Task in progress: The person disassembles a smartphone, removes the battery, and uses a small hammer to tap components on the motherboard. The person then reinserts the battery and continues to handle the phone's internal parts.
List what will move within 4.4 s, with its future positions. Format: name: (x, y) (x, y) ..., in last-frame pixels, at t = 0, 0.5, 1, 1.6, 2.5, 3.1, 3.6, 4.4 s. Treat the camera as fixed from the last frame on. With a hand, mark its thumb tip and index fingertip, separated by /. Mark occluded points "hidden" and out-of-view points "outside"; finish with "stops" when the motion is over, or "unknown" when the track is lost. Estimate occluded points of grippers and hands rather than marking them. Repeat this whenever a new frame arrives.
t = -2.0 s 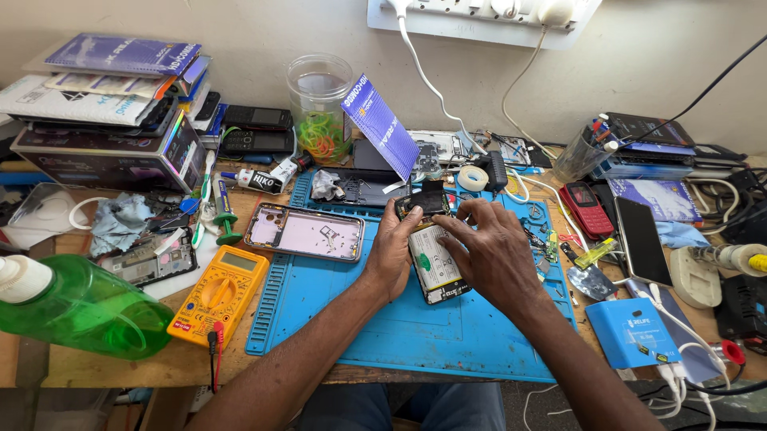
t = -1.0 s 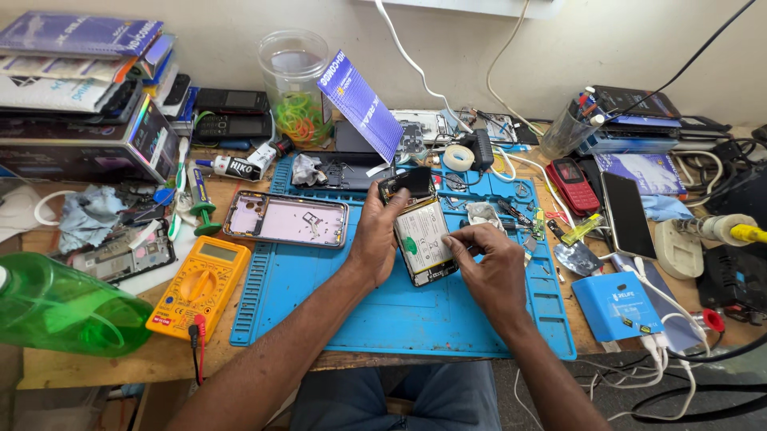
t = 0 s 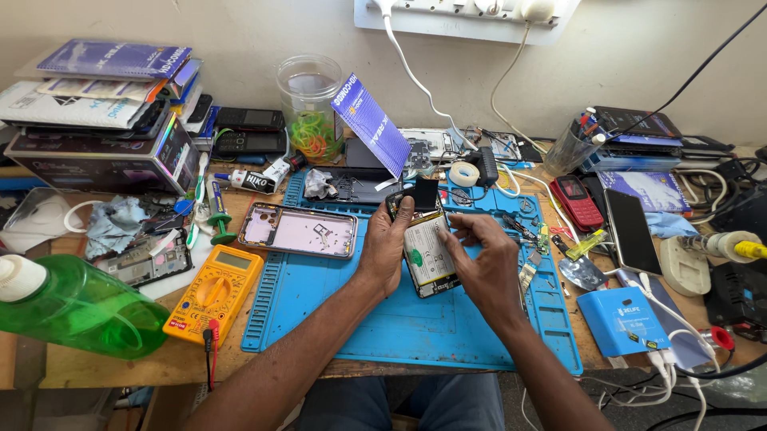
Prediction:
white phone battery with green pull tab: (429, 250) (430, 253) (431, 250) (428, 250) (424, 253) (424, 250) (425, 255) (466, 257)
left hand: (406, 200)/(415, 208) (424, 208)/(423, 206) (417, 204)/(421, 206) (407, 199)/(412, 200) (389, 195)/(409, 194) (390, 201)/(408, 186) (395, 200)/(416, 181) (392, 195)/(406, 180)
right hand: (441, 236)/(450, 216) (442, 214)/(444, 211) (443, 211)/(445, 209) (435, 260)/(433, 249) (429, 275)/(449, 241) (421, 281)/(434, 247) (420, 269)/(423, 260) (492, 249)/(488, 231)

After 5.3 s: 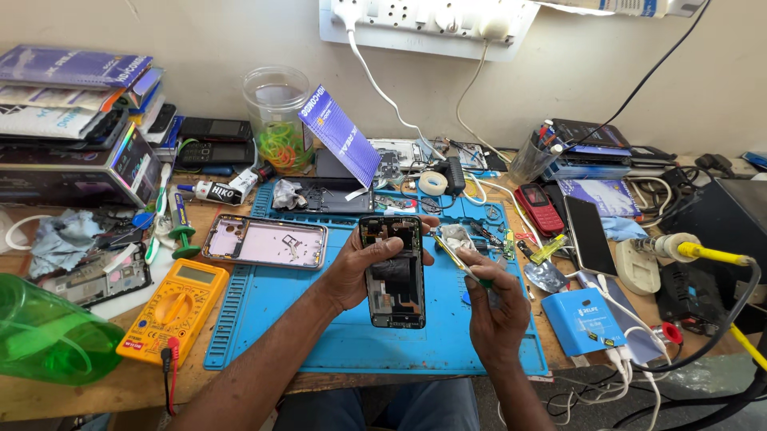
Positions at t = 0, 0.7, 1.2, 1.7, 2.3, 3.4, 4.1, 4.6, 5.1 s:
opened smartphone chassis: (393, 271) (399, 297) (400, 297) (394, 292) (395, 292) (386, 272) (385, 265) stops
white phone battery with green pull tab: (454, 256) (478, 255) (471, 266) (463, 275) (461, 282) hidden (424, 215) (417, 208) (425, 214)
left hand: (398, 240)/(425, 221) (414, 279)/(445, 259) (424, 290)/(451, 261) (420, 283)/(448, 262) (419, 284)/(443, 263) (384, 214)/(410, 225) (375, 212)/(404, 220) (364, 210)/(395, 205) (367, 210)/(403, 206)
right hand: (468, 280)/(475, 271) (464, 280)/(455, 274) (475, 244)/(477, 228) (468, 238)/(461, 229) (462, 243)/(458, 238) (404, 218)/(406, 207) (411, 260)/(418, 251) (367, 300)/(374, 271) (438, 229)/(448, 198)

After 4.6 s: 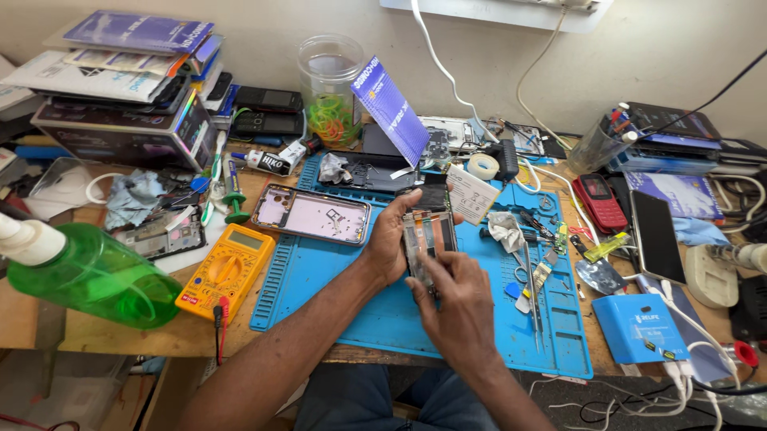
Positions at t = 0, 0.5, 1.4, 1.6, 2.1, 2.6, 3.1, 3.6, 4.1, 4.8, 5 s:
opened smartphone chassis: (430, 239) (431, 246) (432, 249) (432, 252) (433, 254) (435, 254) stops
white phone battery with green pull tab: (471, 194) (479, 200) (509, 168) (492, 140) (440, 134) (434, 142) (435, 144) (438, 145) (512, 210) (484, 253) (484, 253)
left hand: (415, 191)/(448, 189) (418, 192)/(456, 190) (442, 215)/(448, 207) (434, 206)/(450, 207) (404, 182)/(451, 205) (439, 201)/(454, 213) (437, 198)/(457, 216) (441, 201)/(458, 216) (437, 199)/(454, 217) (409, 188)/(458, 207) (413, 187)/(458, 205)
right hand: (413, 283)/(422, 254) (492, 217)/(507, 185) (511, 203)/(513, 177) (468, 217)/(492, 158) (441, 206)/(444, 151) (440, 202)/(436, 158) (441, 201)/(439, 158) (442, 199)/(442, 158) (532, 224)/(526, 208) (489, 240)/(493, 209) (457, 230)/(457, 201)

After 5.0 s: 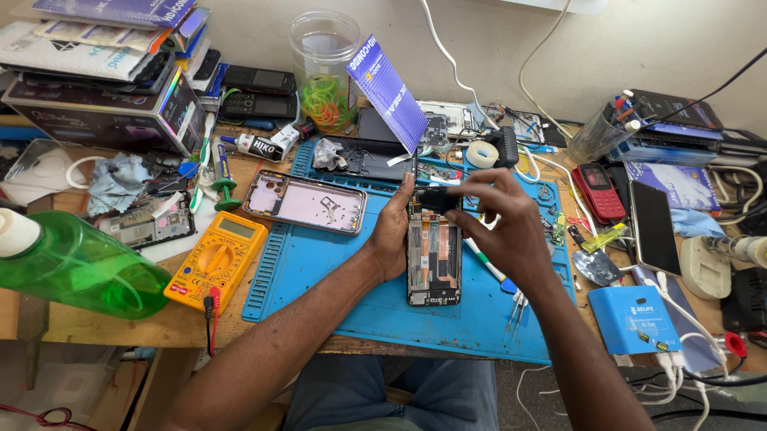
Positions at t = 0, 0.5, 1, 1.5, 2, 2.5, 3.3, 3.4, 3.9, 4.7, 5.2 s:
opened smartphone chassis: (434, 245) (435, 245) (412, 221) (414, 229) (421, 237) (428, 244) (423, 236) stops
white phone battery with green pull tab: (483, 249) (483, 249) (496, 243) (502, 235) (503, 222) (502, 221) (514, 213) (516, 212) (523, 207) stops
left hand: (408, 173)/(455, 193) (406, 171)/(452, 195) (376, 152)/(429, 173) (385, 159)/(435, 185) (400, 161)/(451, 181) (411, 165)/(469, 187) (401, 167)/(441, 184) (401, 166)/(441, 186) (409, 165)/(437, 181) (416, 176)/(418, 183) (423, 210)/(428, 165)
right hand: (454, 220)/(455, 190) (454, 256)/(446, 233) (490, 271)/(512, 228) (493, 265)/(518, 218) (499, 253)/(523, 209) (495, 255)/(514, 212) (442, 229)/(440, 204) (444, 208)/(444, 193) (444, 187)/(447, 179) (452, 187)/(447, 177) (433, 215)/(441, 174)

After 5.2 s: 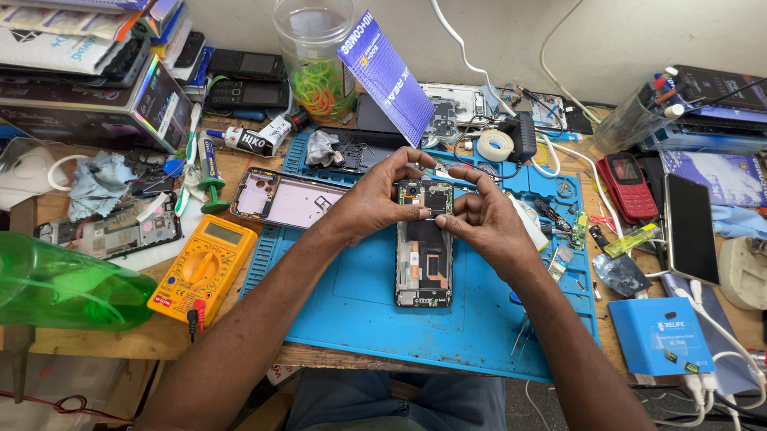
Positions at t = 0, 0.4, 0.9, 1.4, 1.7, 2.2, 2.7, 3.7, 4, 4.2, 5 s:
opened smartphone chassis: (424, 244) (411, 186) (361, 112) (427, 168) (378, 129) (426, 206) (442, 263) (464, 263) (432, 268) (428, 268) (426, 264)
purple screen protector package: (386, 79) (386, 79) (386, 79) (386, 79) (386, 79) (386, 79) (386, 79) (405, 266) stops
long metal tweezers: hidden hidden (533, 302) (533, 302) (533, 302) (572, 273) (565, 271) stops
left hand: (427, 217)/(433, 165) (398, 168)/(390, 119) (329, 101)/(299, 72) (403, 159)/(384, 119) (359, 118)/(325, 80) (407, 189)/(392, 146) (427, 249)/(413, 207) (390, 300)/(395, 273) (356, 344)/(360, 295) (358, 304)/(357, 243) (364, 265)/(374, 234)
right hand: (438, 222)/(449, 173) (467, 194)/(479, 149) (359, 429)/(343, 336) (523, 296)/(532, 253) (449, 347)/(459, 285) (483, 328)/(520, 271) (463, 323)/(492, 246) (484, 321)/(498, 232) (452, 321)/(449, 237) (447, 315)/(445, 235) (614, 269)/(621, 257)

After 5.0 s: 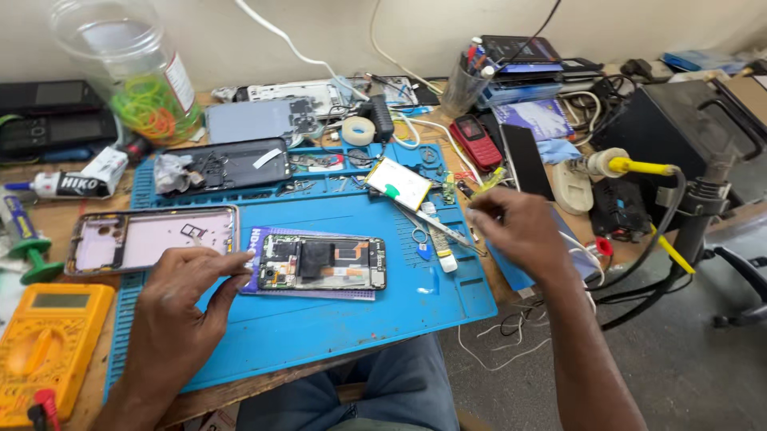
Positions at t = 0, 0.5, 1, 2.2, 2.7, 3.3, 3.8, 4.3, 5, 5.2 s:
small black screwdriver: hidden hidden hidden (376, 208) (361, 193) (270, 209) (263, 225) stops
left hand: (250, 286)/(249, 252) (252, 275)/(246, 243) (253, 183)/(251, 154) (227, 212)/(224, 185) (265, 305)/(264, 219) (265, 257)/(271, 241) (256, 306)/(259, 221) (261, 308)/(264, 216) stops
right hand: (471, 213)/(474, 202) (460, 223)/(459, 206) (480, 207)/(477, 193) (375, 202)/(372, 192) (367, 194)/(365, 183) (279, 207)/(274, 160) (268, 227)/(258, 192) (266, 233)/(255, 196) (266, 232)/(257, 197) (261, 240)/(252, 203)

